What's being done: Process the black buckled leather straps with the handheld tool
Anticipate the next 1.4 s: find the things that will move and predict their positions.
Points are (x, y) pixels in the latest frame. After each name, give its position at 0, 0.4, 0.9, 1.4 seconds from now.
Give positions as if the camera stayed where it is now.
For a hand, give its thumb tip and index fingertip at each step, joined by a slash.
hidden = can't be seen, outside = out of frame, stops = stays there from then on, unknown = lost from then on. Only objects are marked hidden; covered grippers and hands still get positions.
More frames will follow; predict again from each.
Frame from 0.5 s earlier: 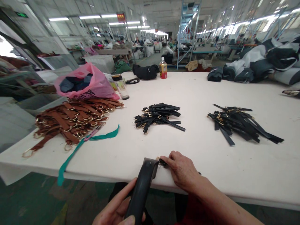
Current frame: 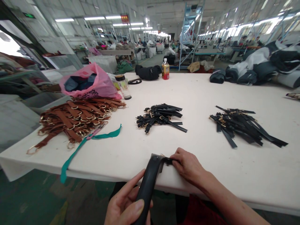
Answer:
black handheld electric trimmer: (148, 186) (152, 185) (152, 183) (151, 180)
left hand: (143, 198)/(145, 171) (151, 185)/(151, 164) (147, 191)/(148, 169) (152, 176)/(152, 159)

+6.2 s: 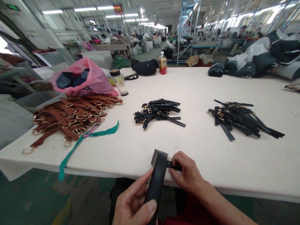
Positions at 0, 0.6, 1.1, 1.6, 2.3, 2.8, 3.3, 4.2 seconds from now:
black handheld electric trimmer: (155, 186) (143, 190) (141, 191) (140, 194) (139, 195) (144, 191) hidden hidden
left hand: (155, 199)/(152, 170) (140, 200)/(141, 172) (140, 202)/(141, 173) (139, 203)/(141, 173) (138, 203)/(141, 173) (141, 204)/(143, 174) unknown
right hand: (174, 170)/(175, 169) (170, 167)/(164, 168) (170, 167)/(166, 167) (167, 164)/(166, 165) (168, 157)/(168, 160) (171, 169)/(171, 166) (175, 169)/(174, 167) (174, 168)/(174, 165)

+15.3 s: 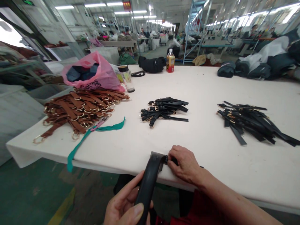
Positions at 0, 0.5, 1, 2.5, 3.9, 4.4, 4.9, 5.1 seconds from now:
black handheld electric trimmer: hidden hidden hidden hidden hidden (169, 182) (165, 187) (158, 183)
right hand: (170, 161)/(170, 162) (166, 151)/(168, 154) (167, 149)/(168, 154) (174, 162)/(172, 160) (179, 166)/(176, 153) (179, 165)/(177, 149) (180, 166)/(176, 151) (180, 166)/(176, 152)

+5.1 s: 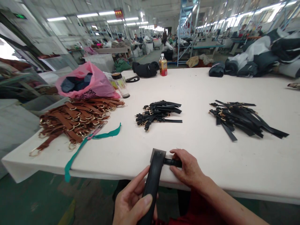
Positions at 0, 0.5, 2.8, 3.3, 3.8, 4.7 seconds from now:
black handheld electric trimmer: (152, 184) (142, 186) hidden hidden (151, 171) (149, 178)
black leather strap with gold buckle: (169, 121) (169, 121) (166, 119) (174, 147) (179, 155) (179, 155)
left hand: (151, 191)/(150, 166) (138, 195)/(141, 170) unknown
right hand: (175, 166)/(171, 153) (175, 168)/(172, 160) (169, 119)/(170, 114) (169, 147)/(165, 145) (173, 156)/(170, 152) (172, 154)/(170, 157)

